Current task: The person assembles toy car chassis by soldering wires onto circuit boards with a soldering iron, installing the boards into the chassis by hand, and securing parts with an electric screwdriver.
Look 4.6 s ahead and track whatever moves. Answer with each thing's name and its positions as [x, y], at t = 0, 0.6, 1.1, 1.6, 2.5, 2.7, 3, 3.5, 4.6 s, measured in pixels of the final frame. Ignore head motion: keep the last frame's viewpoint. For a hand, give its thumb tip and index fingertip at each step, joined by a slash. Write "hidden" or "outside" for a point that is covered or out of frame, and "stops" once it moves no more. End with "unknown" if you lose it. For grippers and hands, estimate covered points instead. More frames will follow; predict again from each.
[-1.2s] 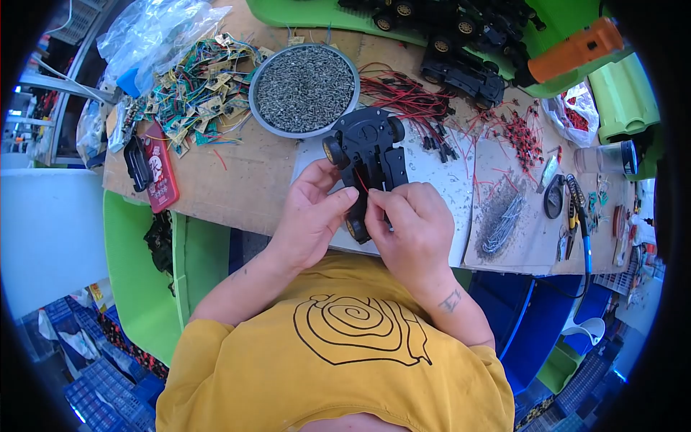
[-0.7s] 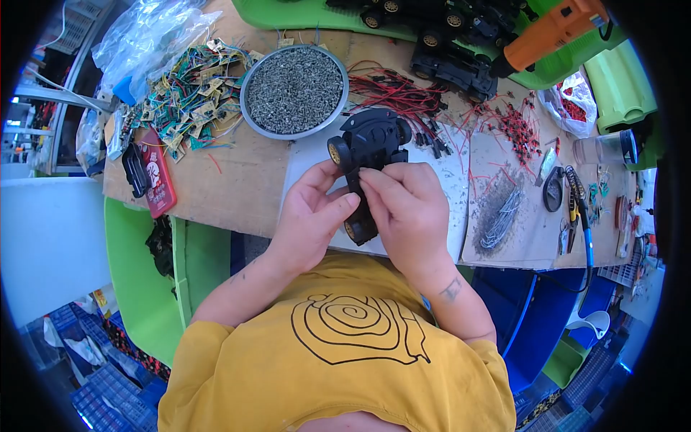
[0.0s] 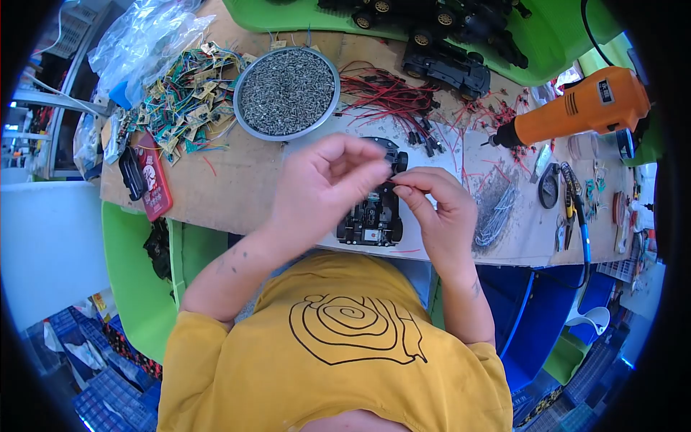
black toy car chassis: [374, 197] [374, 197] [374, 197] [374, 197] [386, 189] [381, 188] [380, 186] stops
orange electric screwdriver: [578, 110] [578, 110] [578, 110] [578, 110] [578, 110] [578, 110] [578, 110] [578, 110] [561, 60]
small red switch: hidden hidden hidden hidden [407, 194] [393, 205] [384, 209] hidden hidden
thin red wire lead: [391, 181] [387, 181] [386, 171] [389, 149] hidden hidden hidden hidden hidden
left hand: [379, 167]/[377, 152] [377, 189]/[377, 174] [383, 176]/[384, 161] [388, 167]/[380, 167] [378, 189]/[378, 146] [369, 191]/[362, 157] [374, 221]/[370, 211] [356, 241]/[364, 214] [286, 108]/[280, 103]
right hand: [398, 191]/[399, 179] [400, 185]/[396, 177] [395, 181]/[396, 171] [474, 164]/[474, 157] [418, 203]/[416, 190] [406, 212]/[402, 200] [395, 215]/[393, 200] [400, 223]/[391, 207] [534, 47]/[558, 42]

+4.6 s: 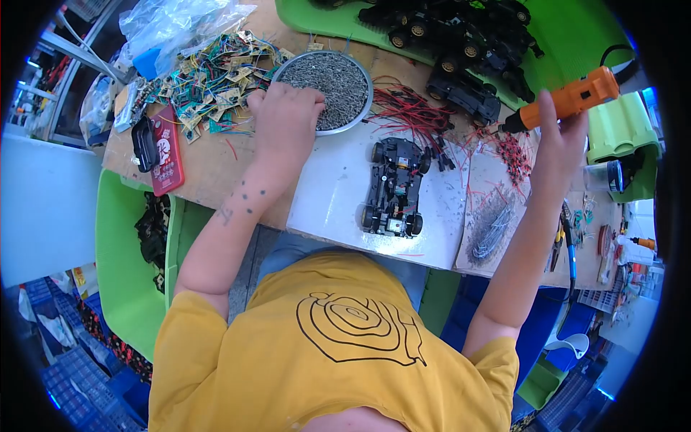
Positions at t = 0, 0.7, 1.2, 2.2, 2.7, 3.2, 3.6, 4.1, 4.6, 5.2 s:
orange electric screwdriver: [567, 100] [522, 165] [524, 179] [525, 190] [526, 207] [509, 200] [565, 200] [580, 84] stops
blue soldering iron: [568, 240] [568, 240] [568, 240] [568, 240] [568, 240] [568, 240] [568, 240] [570, 246] [513, 295] [508, 286]
left hand: [322, 106]/[317, 100] [383, 200]/[386, 190] [387, 207]/[386, 199] [388, 231]/[389, 221] [393, 229]/[388, 215] [394, 232]/[388, 207] [418, 191]/[401, 172] [429, 177]/[431, 171] [413, 196]/[421, 187] [410, 201]/[419, 192]
right hand: [546, 88]/[566, 85] [487, 151]/[485, 124] [472, 166]/[480, 140] [472, 165]/[479, 144] [475, 187]/[481, 159] [456, 192]/[456, 172] [547, 232]/[562, 165] [567, 250]/[570, 241] [509, 282]/[517, 273] [500, 269]/[508, 264]

